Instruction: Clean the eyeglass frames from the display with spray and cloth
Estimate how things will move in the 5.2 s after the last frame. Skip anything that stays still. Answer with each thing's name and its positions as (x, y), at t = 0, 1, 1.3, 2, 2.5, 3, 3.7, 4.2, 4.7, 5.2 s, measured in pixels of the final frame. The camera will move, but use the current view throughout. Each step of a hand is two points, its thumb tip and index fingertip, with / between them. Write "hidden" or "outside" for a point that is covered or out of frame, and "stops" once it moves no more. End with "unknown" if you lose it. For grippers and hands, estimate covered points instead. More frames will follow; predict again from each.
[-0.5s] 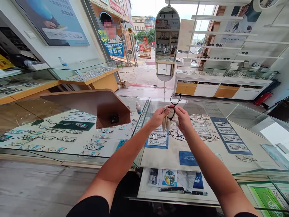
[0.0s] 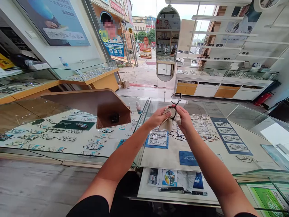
black round eyeglasses: (174, 105) (179, 103) (181, 105) (185, 102) (178, 104) (178, 106) (176, 110) (175, 111) (175, 114) (174, 114)
beige cleaning cloth: (168, 119) (158, 106) (176, 105) (169, 111) (162, 102) (168, 114) hidden hidden hidden hidden
left hand: (173, 113)/(175, 111) (153, 97)/(157, 99) (178, 119)/(181, 105) (164, 103)/(165, 107) (161, 100)/(164, 100) (169, 108)/(173, 104) (156, 112)/(156, 113) (166, 114)/(160, 92) (171, 115)/(168, 101) (171, 115)/(168, 103)
right hand: (175, 107)/(172, 106) (181, 104)/(179, 104) (178, 105)/(178, 106) (186, 101)/(186, 102) (179, 104)/(178, 106) (178, 106)/(176, 107) (178, 108)/(176, 111) (178, 109)/(176, 113) (177, 112)/(175, 116) (182, 105)/(182, 111)

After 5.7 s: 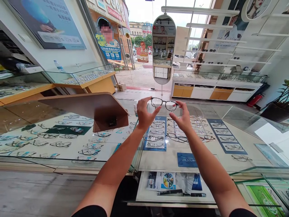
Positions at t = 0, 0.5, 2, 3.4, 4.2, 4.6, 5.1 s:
black round eyeglasses: (164, 104) (166, 99) (174, 77) (174, 78) (174, 80) (173, 79) (173, 77)
left hand: (161, 106)/(153, 98) (163, 101)/(152, 94) (170, 82)/(156, 73) (172, 84)/(159, 72) (168, 86)/(159, 79) (168, 86)/(157, 76) (170, 83)/(156, 70)
right hand: (170, 114)/(176, 102) (172, 106)/(178, 95) (181, 85)/(187, 76) (180, 86)/(187, 75) (179, 83)/(187, 73) (179, 84)/(186, 75) (180, 85)/(187, 72)

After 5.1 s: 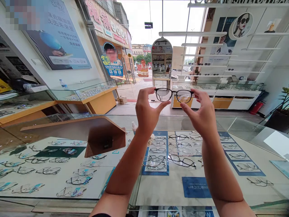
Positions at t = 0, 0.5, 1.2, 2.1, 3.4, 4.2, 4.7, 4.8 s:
black round eyeglasses: (174, 95) (175, 95) (177, 96) (179, 112) (175, 101) (184, 122) (182, 139) (182, 139)
left hand: (170, 101)/(156, 90) (171, 101)/(155, 88) (173, 102)/(159, 88) (173, 115)/(171, 98) (178, 105)/(177, 108) (178, 122)/(179, 123) (182, 125)/(179, 125) (182, 125)/(179, 126)
right hand: (182, 103)/(188, 89) (200, 92)/(193, 90) (198, 93)/(192, 90) (181, 110)/(180, 113) (177, 104)/(176, 105) (188, 103)/(204, 116) (192, 102)/(212, 119) (193, 101)/(212, 120)

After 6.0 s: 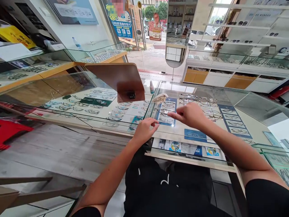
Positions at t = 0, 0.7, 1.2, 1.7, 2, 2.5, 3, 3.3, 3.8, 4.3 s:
beige cleaning cloth: (160, 98) (160, 98) (160, 98) (160, 98) (160, 98) (160, 98) (160, 98) (162, 95) (149, 100) (130, 113)
thin dark-rimmed eyeglasses: hidden hidden hidden (168, 121) (166, 130) (177, 145) (190, 149) (199, 150) (181, 109) (162, 104)
left hand: (158, 124)/(159, 124) (162, 137)/(154, 121) (162, 139)/(155, 123) unknown
right hand: (166, 114)/(185, 119) (166, 131)/(165, 127) (168, 120)/(168, 118) (166, 120)/(166, 121) (165, 129)/(165, 130) (183, 147)/(183, 148) (196, 150)/(196, 153) (203, 153)/(206, 156) (182, 111)/(184, 113) (164, 105)/(165, 105)

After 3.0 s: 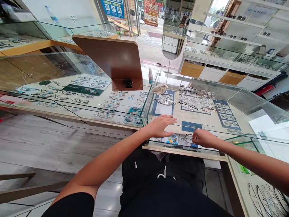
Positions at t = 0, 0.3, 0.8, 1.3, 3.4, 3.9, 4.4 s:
beige cleaning cloth: (159, 89) (162, 85) (148, 90) (126, 103) stops
thin dark-rimmed eyeglasses: (188, 139) (197, 139) (183, 99) (162, 94) (163, 102) stops
left hand: (174, 130)/(175, 122) (164, 86)/(162, 86) (144, 90)/(143, 90) (135, 130)/(135, 123) (148, 109)/(145, 96) (148, 110)/(146, 98) (150, 109)/(146, 99)
right hand: (194, 140)/(194, 142) (201, 142)/(203, 144) (184, 101)/(186, 104) (164, 95)/(164, 96) unknown

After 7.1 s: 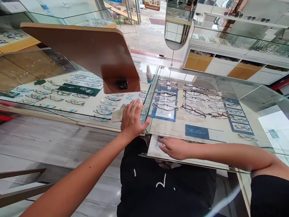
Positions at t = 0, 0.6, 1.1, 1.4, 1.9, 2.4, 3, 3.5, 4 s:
thin dark-rimmed eyeglasses: (165, 108) (165, 108) (165, 108) (165, 108) (165, 108) (165, 108) (165, 108) (164, 108) (165, 123)
thin metal-rimmed eyeglasses: hidden hidden hidden hidden (167, 136) (170, 84) (165, 77) (168, 80) (168, 80)

